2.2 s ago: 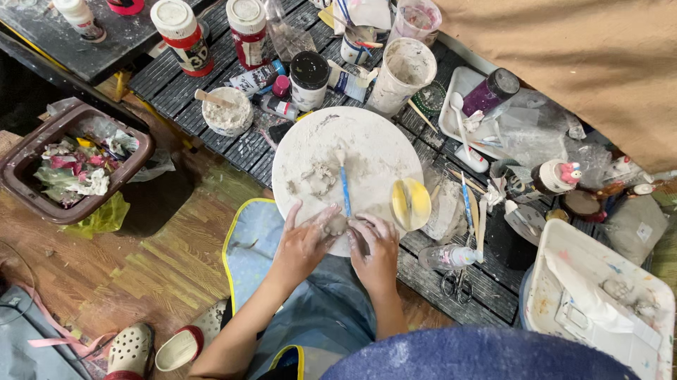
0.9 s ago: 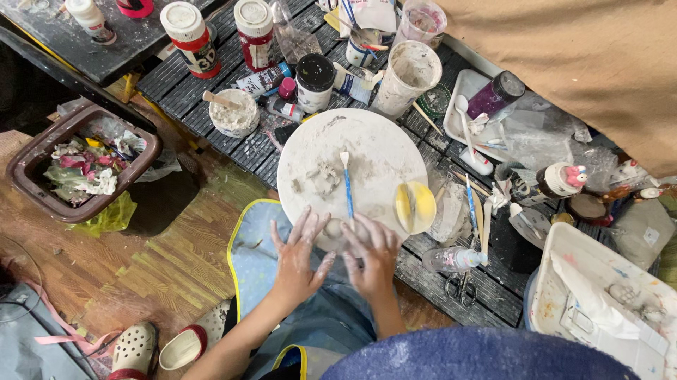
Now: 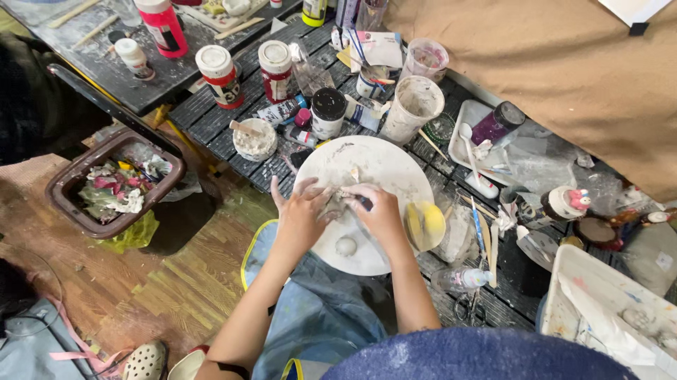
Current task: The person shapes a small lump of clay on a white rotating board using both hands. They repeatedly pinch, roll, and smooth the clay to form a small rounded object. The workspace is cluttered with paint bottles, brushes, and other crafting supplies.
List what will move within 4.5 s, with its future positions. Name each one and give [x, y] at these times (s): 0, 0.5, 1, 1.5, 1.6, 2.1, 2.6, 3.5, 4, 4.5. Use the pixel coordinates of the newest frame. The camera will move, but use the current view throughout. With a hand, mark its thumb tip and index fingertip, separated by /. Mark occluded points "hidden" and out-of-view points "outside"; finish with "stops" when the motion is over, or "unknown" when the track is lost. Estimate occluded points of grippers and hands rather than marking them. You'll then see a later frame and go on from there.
small grey clay piece: hidden hidden hidden hidden hidden hidden [374, 190] [380, 203] [391, 194] [393, 194]
left hand: [337, 216]/[333, 190] [331, 213]/[333, 205] [333, 225]/[326, 191] [331, 229]/[317, 189] [326, 225]/[312, 190] [310, 226]/[311, 216] [336, 223]/[327, 199] [346, 232]/[342, 200] [346, 222]/[343, 186] [345, 218]/[343, 187]
right hand: [349, 201]/[345, 187] [351, 200]/[346, 191] [339, 215]/[339, 199] [340, 204]/[335, 196] [335, 208]/[334, 189] [339, 201]/[335, 195] [370, 185]/[371, 170] [369, 202]/[374, 195] [391, 192]/[392, 174] [393, 188]/[391, 174]

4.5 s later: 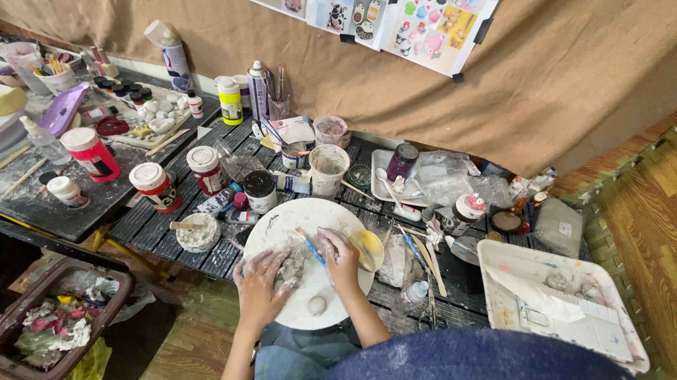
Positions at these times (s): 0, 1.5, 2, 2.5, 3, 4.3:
right hand: [328, 241]/[322, 230] [319, 246]/[322, 227] [319, 246]/[317, 236] [334, 247]/[324, 227] [333, 245]/[326, 232] [319, 253]/[318, 243]

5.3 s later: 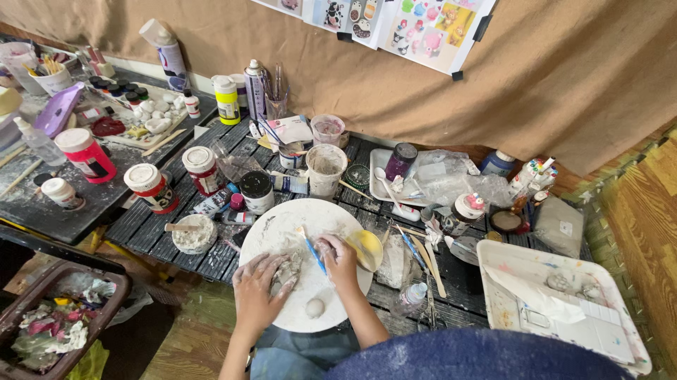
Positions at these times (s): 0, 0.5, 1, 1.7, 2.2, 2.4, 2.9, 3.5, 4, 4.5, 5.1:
small grey clay piece: [327, 250] [330, 247] [328, 246] hidden hidden hidden [311, 286] [362, 287] [354, 290] [341, 298] [340, 301]
left hand: [291, 283]/[283, 259] [290, 283]/[282, 259] [279, 274]/[273, 246] [273, 278]/[291, 242] [258, 272]/[295, 247] [260, 264]/[304, 239] [279, 253]/[313, 236] [253, 278]/[275, 268] [307, 299]/[312, 281] [334, 314]/[338, 290] [333, 306]/[335, 291]
right hand: [324, 246]/[320, 238] [320, 247]/[322, 236] [325, 243]/[323, 225] [283, 324]/[290, 265] [282, 342]/[281, 268] [290, 317]/[298, 257] [309, 295]/[311, 283] [360, 291]/[362, 277] [357, 288]/[354, 281] [346, 300]/[343, 299] [343, 304]/[340, 296]

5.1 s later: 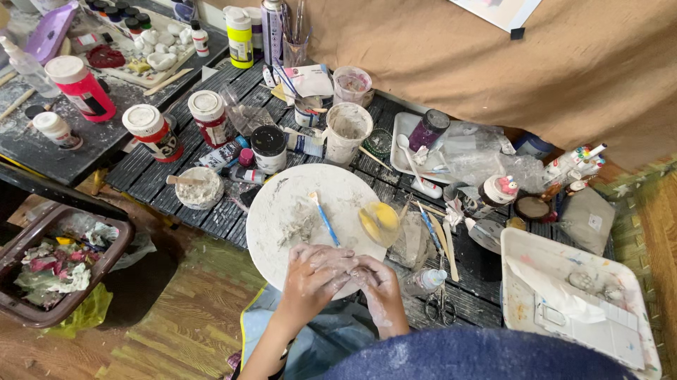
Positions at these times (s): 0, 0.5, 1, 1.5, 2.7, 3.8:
left hand: [348, 278]/[352, 263] [342, 287]/[347, 275] [341, 286]/[342, 270] [338, 289]/[340, 264] [344, 286]/[347, 267] [346, 283]/[340, 270]

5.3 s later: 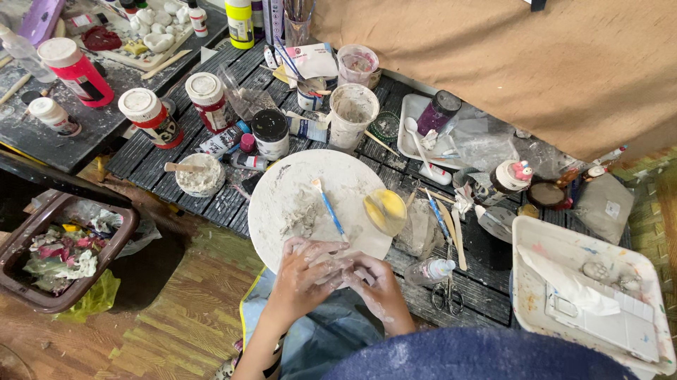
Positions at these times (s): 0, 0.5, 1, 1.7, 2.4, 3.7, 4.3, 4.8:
left hand: [345, 281]/[346, 264] [344, 274]/[342, 262] [345, 277]/[343, 256] [299, 282]/[295, 268] [312, 281]/[304, 266] [325, 274]/[314, 259] [343, 287]/[340, 272] [344, 291]/[328, 256]
right hand: [345, 279]/[343, 266] [348, 274]/[345, 265] [352, 271]/[349, 263] [350, 264]/[346, 255] [360, 265]/[353, 262] [342, 275]/[337, 264] [354, 278]/[352, 271] [353, 286]/[355, 272]

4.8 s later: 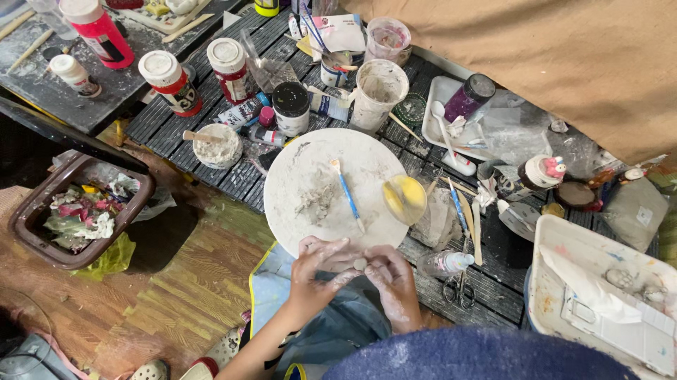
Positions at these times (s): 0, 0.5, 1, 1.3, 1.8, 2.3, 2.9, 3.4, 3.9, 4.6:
small grey clay piece: [360, 263] [361, 263] [359, 262] [354, 264] [344, 258] [353, 269] [353, 264] [315, 256] [285, 244] [303, 244]
left hand: [359, 275]/[346, 240] [358, 274]/[350, 246] [357, 278]/[357, 261] [355, 279]/[354, 262] [343, 268]/[344, 248] [354, 280]/[350, 262] [352, 279]/[355, 258] [323, 255]/[321, 246] [285, 241]/[298, 240] [308, 245]/[311, 234]
right hand: [366, 271]/[369, 257] [368, 267]/[370, 255] [363, 269]/[363, 258] [361, 270]/[360, 262] [365, 271]/[364, 258] [365, 269]/[371, 264] [361, 267]/[361, 261] [350, 241]/[351, 234] [319, 210]/[316, 194] [334, 231]/[333, 205]

